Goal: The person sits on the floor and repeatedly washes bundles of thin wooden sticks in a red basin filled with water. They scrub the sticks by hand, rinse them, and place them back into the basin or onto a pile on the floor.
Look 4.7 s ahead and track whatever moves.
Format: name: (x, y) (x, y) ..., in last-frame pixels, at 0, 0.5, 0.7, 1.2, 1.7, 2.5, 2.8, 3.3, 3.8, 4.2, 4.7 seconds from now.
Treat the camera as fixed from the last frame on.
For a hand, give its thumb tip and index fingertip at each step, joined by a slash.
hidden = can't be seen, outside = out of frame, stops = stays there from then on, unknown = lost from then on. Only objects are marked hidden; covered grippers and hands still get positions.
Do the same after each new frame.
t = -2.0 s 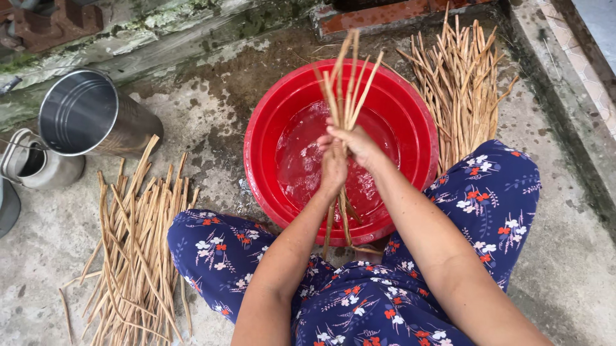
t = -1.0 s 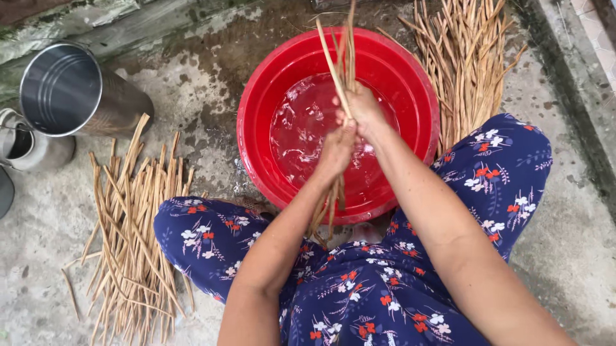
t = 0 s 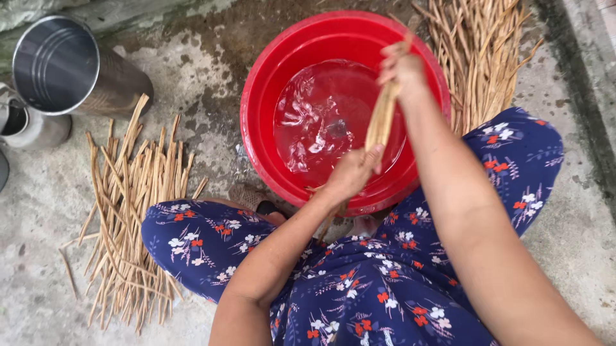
bundle of thin tan sticks: (380, 125) (321, 115) (340, 117) (303, 99) (348, 90) (318, 125) (327, 119) (279, 112) (283, 75) (283, 68) (299, 90)
left hand: (375, 141)/(372, 167) (334, 114)/(345, 126) (352, 126)/(359, 139) (306, 77)/(312, 71) (303, 81)/(294, 72) (329, 154)/(315, 153) (337, 162)/(319, 163) (311, 142)/(299, 137) (338, 101)/(334, 95) (333, 136)/(335, 140) (325, 149)/(330, 157)
right hand: (390, 48)/(379, 53) (365, 60)/(354, 64) (335, 94)/(334, 93) (327, 110)/(316, 90) (336, 110)/(340, 104) (353, 167)/(356, 167) (348, 172)/(347, 171) (355, 150)/(355, 158) (365, 125)/(349, 129) (365, 133)/(356, 136) (321, 144)/(322, 142)

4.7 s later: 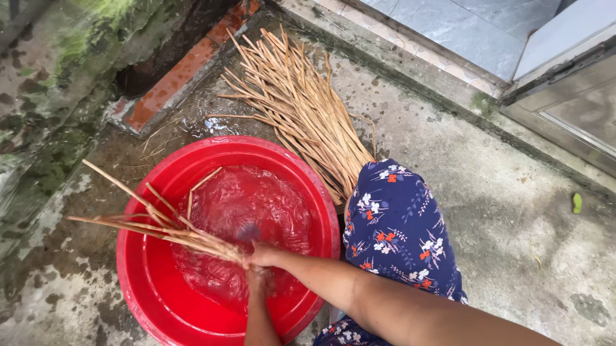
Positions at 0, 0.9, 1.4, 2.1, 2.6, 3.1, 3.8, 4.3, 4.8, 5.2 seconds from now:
bundle of thin tan sticks: (183, 233) (209, 236) (255, 217) (245, 223) (192, 238) (268, 224) (243, 229) (203, 247) (258, 237) (222, 239)
left hand: (248, 252)/(258, 252) (215, 291)/(222, 292) (270, 279)/(276, 287) (270, 275)/(273, 277) (218, 275)/(235, 281) (270, 296)/(276, 298) (280, 287)/(290, 298) (239, 280)/(256, 287) (248, 327)/(255, 324) (264, 285)/(272, 288)
right hand: (239, 258)/(240, 252) (209, 223)/(207, 236) (239, 192)/(238, 199) (230, 197)/(232, 199) (196, 262)/(193, 261) (264, 170)/(258, 178) (235, 208)/(232, 212) (204, 264)/(203, 266) (276, 162)/(263, 169) (227, 242)/(227, 240)

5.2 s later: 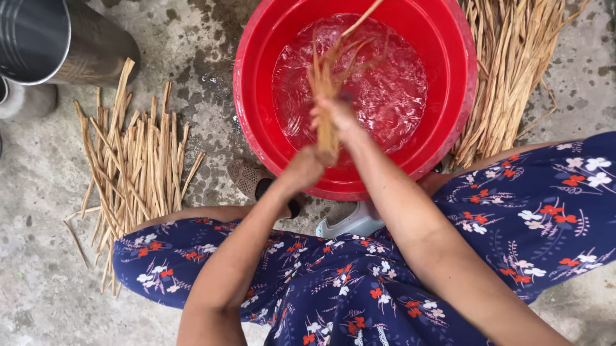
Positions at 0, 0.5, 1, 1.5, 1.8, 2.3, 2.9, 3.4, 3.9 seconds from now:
bundle of thin tan sticks: (327, 86) (326, 77) (330, 68) (342, 91) (351, 91) (328, 74) (306, 86) (445, 37) (517, 67)
left hand: (331, 150)/(330, 158) (309, 125)/(310, 122) (313, 125)/(302, 125) (363, 174)/(360, 166) (377, 153)/(365, 152) (341, 126)/(333, 110) (332, 115)/(332, 123) unknown
right hand: (325, 94)/(324, 93) (369, 72)/(347, 80) (404, 112)/(406, 106) (336, 149)/(355, 127) (359, 115)/(357, 117) (316, 103)/(314, 109) (327, 143)/(330, 153) (479, 85)/(478, 62) (489, 117)/(514, 104)

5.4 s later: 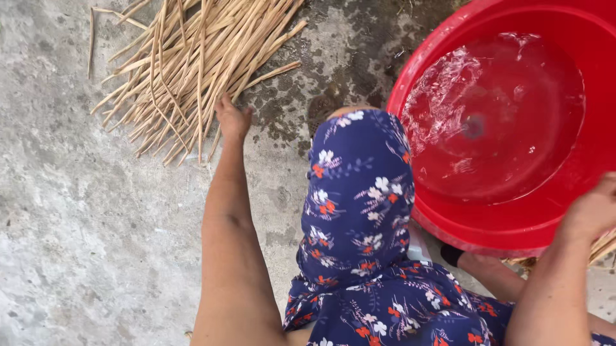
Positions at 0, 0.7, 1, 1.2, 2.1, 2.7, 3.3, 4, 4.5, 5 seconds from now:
bundle of thin tan sticks: hidden hidden hidden hidden hidden hidden hidden (516, 77) (488, 101) (466, 114)
large pile of thin tan sticks: (202, 62) (202, 62) (202, 62) (217, 58) (289, 109) (285, 104) (307, 84) stops
single thin tan stick: (91, 43) (91, 43) (91, 43) (112, 45) (205, 53) hidden hidden hidden hidden hidden
left hand: (252, 107)/(223, 90) (204, 31)/(160, 14) (221, 34)/(177, 18) (229, 41)/(194, 36) (231, 33)/(205, 20) (281, 90)/(267, 79) (289, 83)/(280, 60) (481, 104)/(510, 87) (459, 128)/(443, 107) (461, 155)/(446, 150)

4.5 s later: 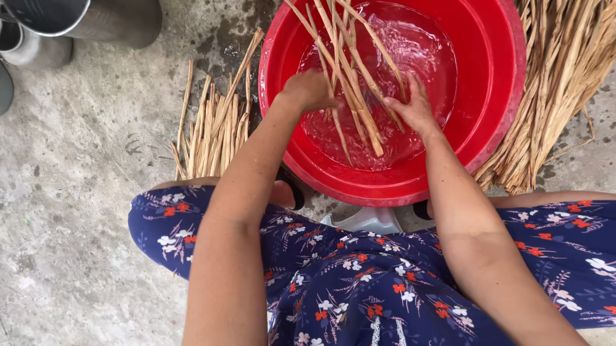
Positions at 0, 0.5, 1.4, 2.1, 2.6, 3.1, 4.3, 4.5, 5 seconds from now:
bundle of thin tan sticks: (348, 72) (358, 86) (356, 83) (349, 72) (406, 89) (368, 80) (396, 103) (423, 119) (376, 91)
left hand: (343, 105)/(324, 96) (373, 122)/(365, 123) (367, 127)/(360, 136) (355, 138)/(354, 140) (392, 161)/(378, 157) (348, 130)/(345, 138) (391, 167)/(373, 181) (395, 183)/(380, 185) (381, 150)/(367, 161)
right hand: (382, 99)/(410, 69) (365, 136)/(364, 136) (351, 153)/(350, 144) (401, 119)/(402, 119) (391, 97)/(389, 99) (398, 64)/(371, 71) (391, 93)/(388, 95) (446, 78)/(428, 77) (365, 94)/(363, 98)

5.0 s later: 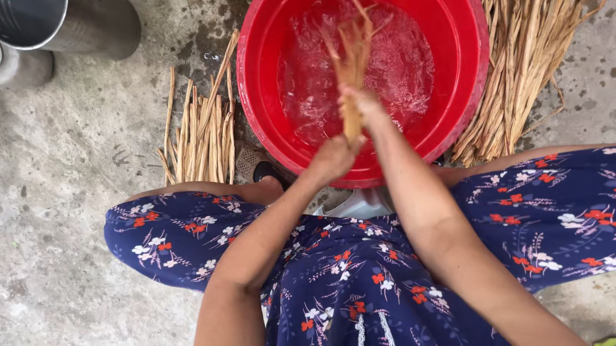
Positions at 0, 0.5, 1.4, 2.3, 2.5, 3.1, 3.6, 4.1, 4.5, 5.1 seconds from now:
bundle of thin tan sticks: (352, 82) (334, 64) (306, 70) (352, 71) (327, 65) (341, 77) (393, 80) (358, 44) (326, 25) (320, 24)
left hand: (363, 138)/(351, 151) (335, 106)/(336, 126) (308, 100)/(315, 115) (353, 124)/(357, 130) (341, 119)/(339, 130) (342, 131)/(336, 130) (380, 132)/(380, 132) (366, 85)/(349, 70) (320, 51)/(350, 75) (316, 58)/(344, 62)
right hand: (343, 86)/(341, 91) (327, 72)/(319, 80) (361, 59)/(336, 71) (357, 55)/(340, 62) (318, 93)/(321, 90) (328, 92)/(331, 84) (426, 23)/(402, 22) (342, 60)/(337, 66) (324, 65)/(316, 73) (331, 69)/(325, 77)

